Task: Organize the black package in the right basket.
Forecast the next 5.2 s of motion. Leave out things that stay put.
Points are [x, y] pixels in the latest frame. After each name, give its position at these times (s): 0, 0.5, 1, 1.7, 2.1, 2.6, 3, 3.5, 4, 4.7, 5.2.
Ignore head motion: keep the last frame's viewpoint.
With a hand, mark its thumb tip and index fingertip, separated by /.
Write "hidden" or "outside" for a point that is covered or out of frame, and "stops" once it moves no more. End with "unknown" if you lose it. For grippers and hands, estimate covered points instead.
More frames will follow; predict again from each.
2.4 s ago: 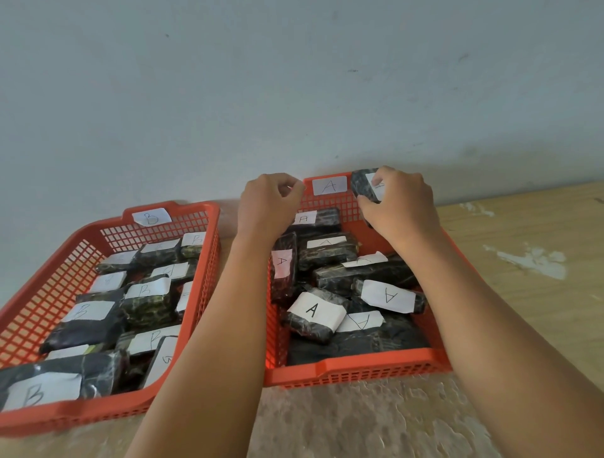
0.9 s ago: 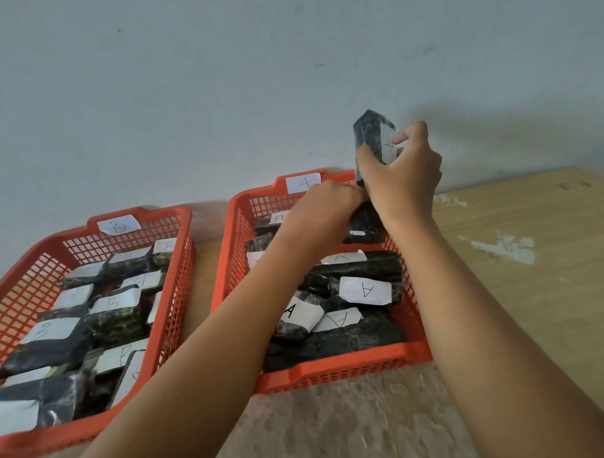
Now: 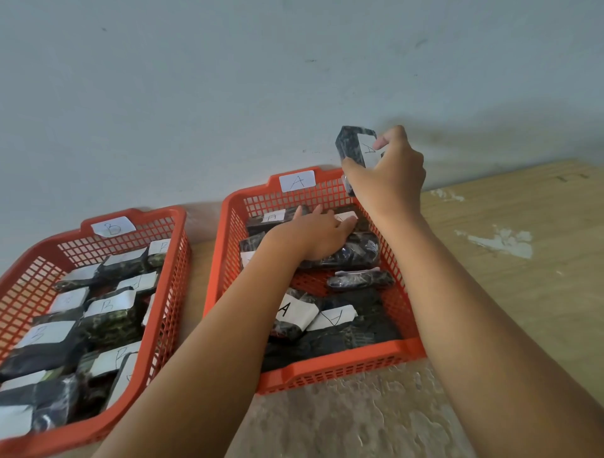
black package with A label: [360, 153] [351, 158] [303, 211] [288, 223] [302, 216] [337, 126] [332, 134] [332, 137] [281, 171] [269, 257] [274, 283]
dark greenish package with A label: [347, 221] [327, 235] stops
black package with pinkish A label: [250, 255] [250, 255] [250, 255] [250, 255] [233, 275] [266, 234] [276, 240] [285, 244] [265, 262] stops
long black package with A label: [338, 253] [328, 260] [328, 260] [328, 260] [328, 264] [319, 173] [315, 183] [316, 181] [293, 226] [330, 158] [316, 190]
left hand: [353, 219]/[343, 214] [334, 242]/[328, 249] [276, 257]/[275, 231] [281, 256]/[271, 210] [245, 273]/[268, 247] [264, 224]/[261, 218] [286, 265]/[285, 221] [268, 257]/[275, 222] [261, 155]/[260, 134] [267, 229]/[278, 228] [297, 279]/[284, 253]
right hand: [351, 156]/[377, 145] [340, 163]/[369, 148] [325, 232]/[309, 194] [310, 242]/[292, 204] [306, 283]/[311, 251] [310, 197]/[323, 170] [308, 205]/[320, 178] [311, 204]/[322, 177] [294, 246]/[291, 206] [314, 187]/[326, 138] [303, 207]/[315, 163]

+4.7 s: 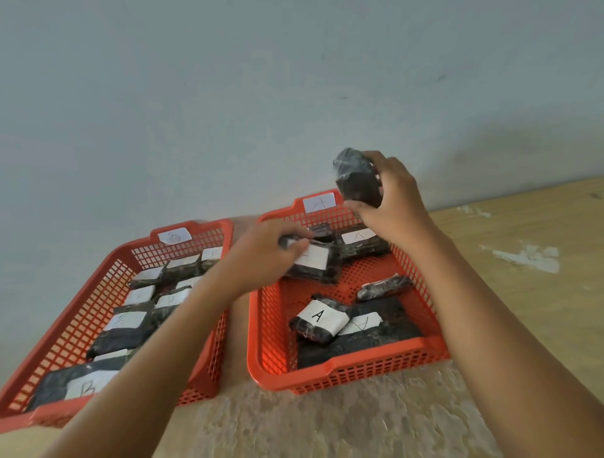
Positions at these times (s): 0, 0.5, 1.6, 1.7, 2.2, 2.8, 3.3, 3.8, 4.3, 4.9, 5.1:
black package with A label: [311, 259] [314, 280] [318, 287] [318, 287] [311, 299] stops
long black package with A label: [359, 179] [347, 207] [363, 246] [359, 238] [361, 234] [363, 234] [366, 234] [366, 234] [375, 235] [437, 346] [437, 346]
small flat black package with A label: [384, 288] [384, 288] [384, 288] [384, 288] [384, 288] [384, 288] [376, 296] [401, 245] [423, 219] [413, 219] [398, 240]
square black package with bold A label: [321, 319] [321, 319] [321, 319] [321, 319] [321, 319] [330, 305] [325, 287] [326, 312] [316, 316] [316, 316] [311, 320]
left hand: [305, 240]/[313, 238] [329, 283]/[317, 261] [315, 269]/[313, 262] [310, 262]/[310, 256] [335, 291]/[329, 284] [330, 316]/[333, 286] [326, 297]/[323, 287] [311, 303]/[327, 299] [398, 226]/[348, 223] [391, 302]/[372, 275] [375, 330]/[361, 301]
right hand: [345, 204]/[355, 162] [335, 221]/[346, 184] [367, 278]/[376, 258] [374, 263]/[378, 250] [369, 262]/[371, 249] [383, 259]/[367, 239] [365, 301]/[370, 286] [390, 238]/[408, 241] [409, 217]/[417, 204] [409, 217]/[396, 212] [372, 245]/[387, 231]

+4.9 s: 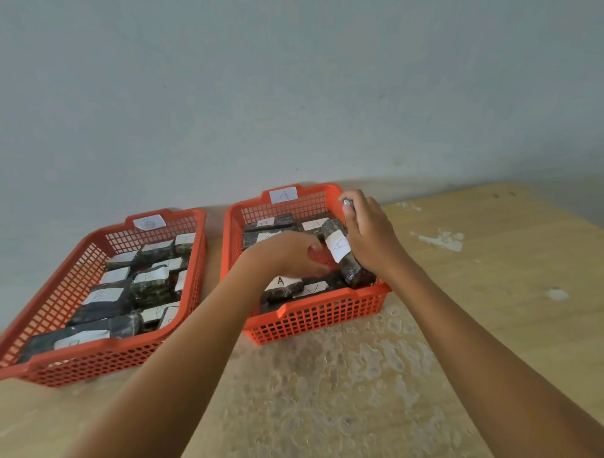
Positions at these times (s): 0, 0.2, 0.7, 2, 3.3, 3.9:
small flat black package with A label: [347, 204] [336, 219] [332, 225] [323, 212] [326, 243] hidden
square black package with bold A label: [282, 286] [276, 289] [261, 296] [266, 285] [300, 247] [322, 257]
left hand: [334, 270]/[323, 253] [322, 291]/[313, 273] [301, 304]/[299, 268] [290, 301]/[280, 244] [300, 231]/[303, 221] [331, 264]/[328, 243]
right hand: [347, 204]/[339, 201] [320, 226]/[333, 215] [331, 253]/[332, 225] [324, 228]/[312, 206] [338, 258]/[339, 249] [335, 269]/[337, 250]

